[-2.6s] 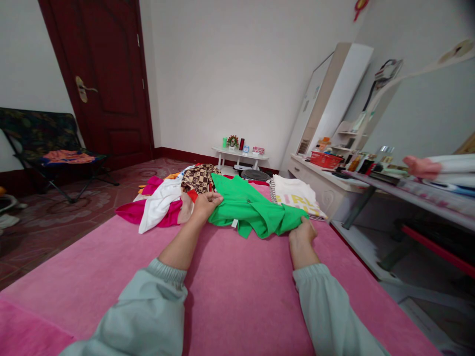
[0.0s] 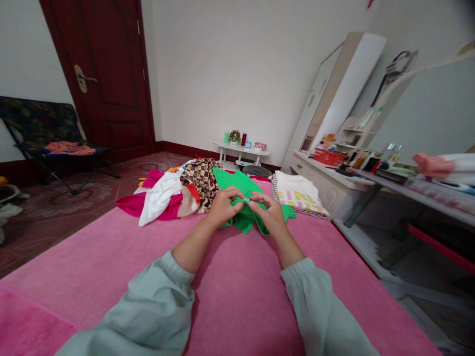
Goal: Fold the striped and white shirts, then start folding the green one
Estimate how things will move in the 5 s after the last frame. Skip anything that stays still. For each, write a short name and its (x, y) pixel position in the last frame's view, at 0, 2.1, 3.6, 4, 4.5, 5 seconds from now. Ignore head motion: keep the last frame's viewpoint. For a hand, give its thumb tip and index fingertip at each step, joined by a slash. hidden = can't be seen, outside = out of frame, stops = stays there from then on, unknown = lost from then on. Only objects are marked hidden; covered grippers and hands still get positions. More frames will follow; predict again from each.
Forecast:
green T-shirt: (245, 194) (239, 220) (254, 225) (248, 202) (246, 195) (247, 193)
left hand: (241, 203)/(246, 201) (213, 179)/(220, 189) (228, 215)/(227, 207) (235, 178)/(232, 168) (247, 225)/(247, 207) (246, 207)/(240, 208)
right hand: (249, 203)/(250, 199) (278, 197)/(277, 198) (276, 220)/(277, 221) (288, 197)/(291, 186) (252, 221)/(251, 211) (240, 224)/(235, 224)

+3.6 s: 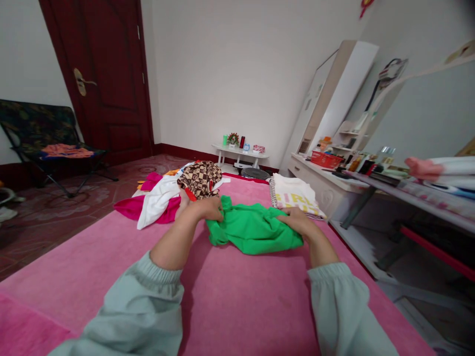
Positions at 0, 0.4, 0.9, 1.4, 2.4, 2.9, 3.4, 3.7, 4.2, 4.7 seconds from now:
green T-shirt: (252, 227) (246, 205) (244, 197) (245, 196) (256, 191) (266, 224) (250, 261) (250, 253) (244, 246) (249, 248)
left hand: (226, 217)/(225, 209) (232, 181)/(230, 171) (245, 227)/(246, 209) (244, 209)/(238, 210) (207, 173)/(206, 175) (205, 185)/(207, 193) (194, 280)/(176, 275) (229, 201)/(228, 197) (236, 205)/(232, 196) (232, 201)/(233, 195)
right hand: (273, 222)/(274, 224) (285, 200)/(288, 188) (250, 224)/(249, 214) (238, 227)/(234, 226) (325, 194)/(326, 190) (345, 224)/(340, 218) (345, 333)/(329, 315) (287, 223)/(286, 224) (255, 198)/(262, 187) (292, 205)/(297, 204)

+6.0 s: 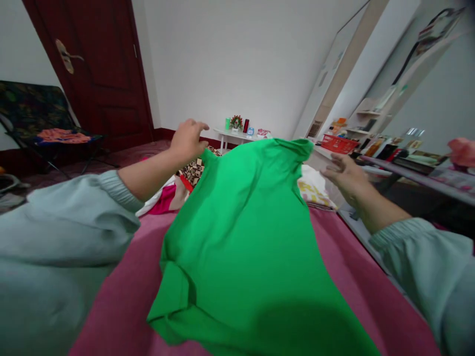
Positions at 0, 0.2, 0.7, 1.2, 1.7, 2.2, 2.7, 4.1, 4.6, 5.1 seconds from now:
green T-shirt: (251, 237) (247, 238) (247, 241) (249, 237) (256, 231) (256, 231) (254, 230) hidden (244, 214) (244, 214)
left hand: (209, 147)/(212, 142) (210, 215)/(217, 202) (155, 280)/(179, 274) (193, 273)/(194, 269) (261, 205)/(255, 195) unknown
right hand: (301, 213)/(299, 199) (300, 251)/(296, 235) (325, 286)/(314, 270) (322, 285)/(327, 292) (303, 205)/(303, 192) (291, 193)/(291, 183) (292, 185)/(292, 188) unknown

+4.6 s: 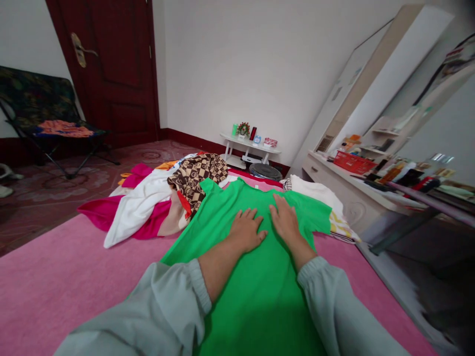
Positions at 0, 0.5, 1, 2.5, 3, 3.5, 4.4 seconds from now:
green T-shirt: (256, 259) (256, 259) (250, 259) (246, 262) (250, 255) (247, 257) (243, 260)
left hand: (268, 232)/(263, 218) (239, 202)/(245, 197) (230, 195)/(224, 191) (240, 199)/(242, 198) (251, 195)/(248, 191) unknown
right hand: (272, 207)/(274, 196) (265, 215)/(271, 207) stops

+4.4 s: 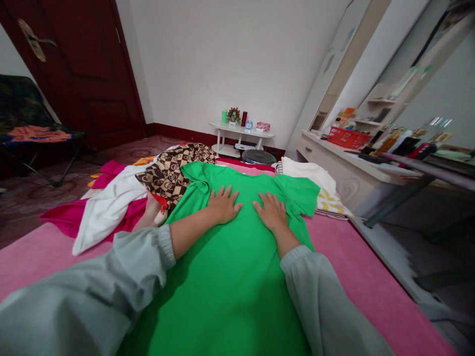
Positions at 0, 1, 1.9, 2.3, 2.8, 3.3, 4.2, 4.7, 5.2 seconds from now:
green T-shirt: (234, 249) (235, 242) (240, 271) (240, 271) (241, 273) (242, 274) (236, 276) (236, 276) (229, 248)
left hand: (243, 204)/(238, 193) (239, 207)/(233, 194) (233, 224)/(229, 207) (235, 245)/(225, 220) (236, 248)/(230, 223) (236, 248)/(230, 224) (237, 253)/(230, 224) (236, 251)/(229, 223) (232, 248)/(226, 221)

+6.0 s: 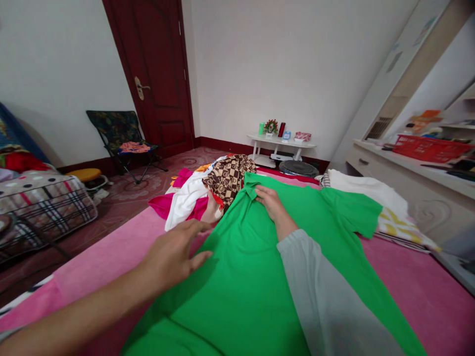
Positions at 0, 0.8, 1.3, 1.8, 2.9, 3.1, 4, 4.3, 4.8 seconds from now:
green T-shirt: (256, 257) (291, 258) (285, 231) (287, 257) (300, 257) (301, 260) (311, 275) (307, 277) (312, 286)
left hand: (212, 255)/(214, 236) (285, 319)/(269, 312) (298, 274)/(296, 281) (287, 236)/(281, 218) (290, 242)/(290, 230) (288, 242)/(293, 234) (273, 292)/(282, 278) outside (232, 331)/(251, 304)
right hand: (255, 189)/(256, 186) (288, 176)/(286, 178) (281, 196)/(280, 186) (273, 196)/(268, 187) (289, 192)/(296, 187) (297, 203)/(298, 196) outside/(291, 348) outside/(291, 349) outside

